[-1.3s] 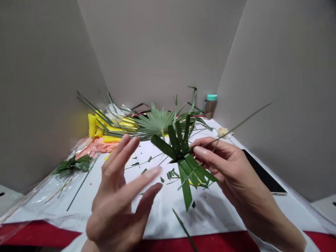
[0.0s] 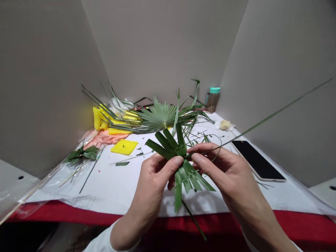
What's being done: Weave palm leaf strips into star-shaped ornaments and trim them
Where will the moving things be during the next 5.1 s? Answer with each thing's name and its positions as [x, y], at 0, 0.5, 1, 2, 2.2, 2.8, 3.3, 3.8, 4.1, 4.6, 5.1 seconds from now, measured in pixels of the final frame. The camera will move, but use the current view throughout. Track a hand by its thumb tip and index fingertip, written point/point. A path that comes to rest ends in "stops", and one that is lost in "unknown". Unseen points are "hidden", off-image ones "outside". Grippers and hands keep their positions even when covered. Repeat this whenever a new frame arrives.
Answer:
woven palm leaf ornament: [181, 158] [173, 154] [179, 153] [185, 162] [186, 163] [187, 165] [185, 160] [187, 163] [189, 165] [193, 166] [195, 172]
left hand: [184, 155]/[183, 162] [174, 150]/[170, 153] [182, 153]/[179, 165] [188, 160]/[186, 159] [190, 161]/[187, 159] [192, 162]/[189, 157] [193, 162]/[192, 159] [194, 165]/[193, 156] [195, 168]/[194, 157] [196, 167]/[197, 161] [197, 173]/[194, 174]
right hand: [191, 154]/[191, 152] [182, 192]/[182, 196] [190, 178]/[188, 198] [199, 160]/[198, 169] [200, 158]/[203, 169] [201, 166]/[204, 178] [192, 170]/[194, 172] [191, 166]/[195, 161] [194, 165]/[196, 162] [197, 168]/[201, 169] [196, 171]/[200, 171]

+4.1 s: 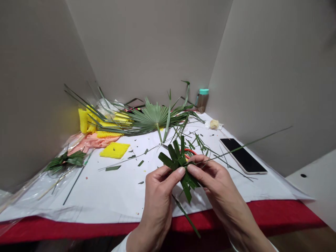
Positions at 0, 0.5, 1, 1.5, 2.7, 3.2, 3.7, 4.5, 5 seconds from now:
woven palm leaf ornament: [182, 165] [186, 166] [188, 171] [189, 172] [189, 165] [171, 164] [177, 165] [183, 150] [179, 158]
left hand: [188, 167]/[187, 157] [189, 167]/[190, 161] [190, 172]/[187, 174] [192, 173]/[189, 178] [192, 163]/[190, 162] [173, 160]/[167, 165] [178, 160]/[172, 161] [166, 166]/[166, 159] [185, 160]/[185, 160]
right hand: [187, 164]/[189, 161] [190, 167]/[194, 168] [189, 171]/[193, 170] [190, 175]/[194, 171] [195, 182]/[196, 161] [219, 185]/[212, 177] [188, 188]/[191, 195] [196, 161]/[189, 171] [184, 168]/[183, 165]

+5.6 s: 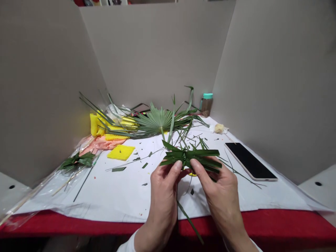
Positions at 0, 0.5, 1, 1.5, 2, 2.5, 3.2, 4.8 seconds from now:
woven palm leaf ornament: [185, 156] [190, 157] [193, 158] [194, 158] [195, 159] [192, 163] [192, 163] [157, 113]
left hand: [185, 159]/[185, 158] [186, 165]/[185, 162] [192, 171]/[189, 165] [193, 162]/[187, 156] [194, 160]/[191, 161] [194, 160]/[190, 163] [194, 160]/[188, 159] [157, 112]/[157, 110]
right hand: [192, 160]/[191, 158] [195, 158]/[194, 157] [200, 160]/[198, 158] [203, 160]/[200, 158] [203, 161]/[200, 164] [217, 160]/[215, 151] [206, 152]/[205, 155] [204, 191]/[197, 192]

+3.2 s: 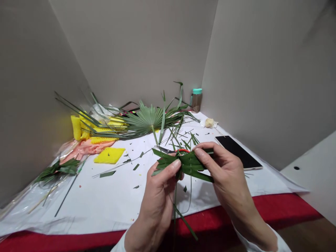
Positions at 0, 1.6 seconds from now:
woven palm leaf ornament: [181, 162] [143, 111]
left hand: [183, 159]/[178, 158] [144, 110]/[143, 108]
right hand: [195, 150]/[194, 153] [196, 188]/[190, 190]

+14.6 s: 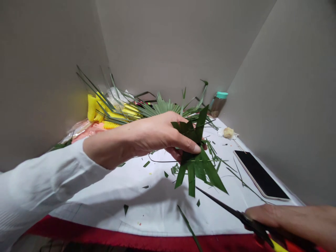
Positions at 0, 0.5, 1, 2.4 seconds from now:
woven palm leaf ornament: [197, 150] [182, 110] [200, 111] [208, 126]
red and yellow handled scissors: hidden [220, 180] hidden [246, 175]
left hand: [201, 149]/[209, 143] [188, 106]/[188, 103] [209, 106]/[207, 106] [215, 122]/[211, 123]

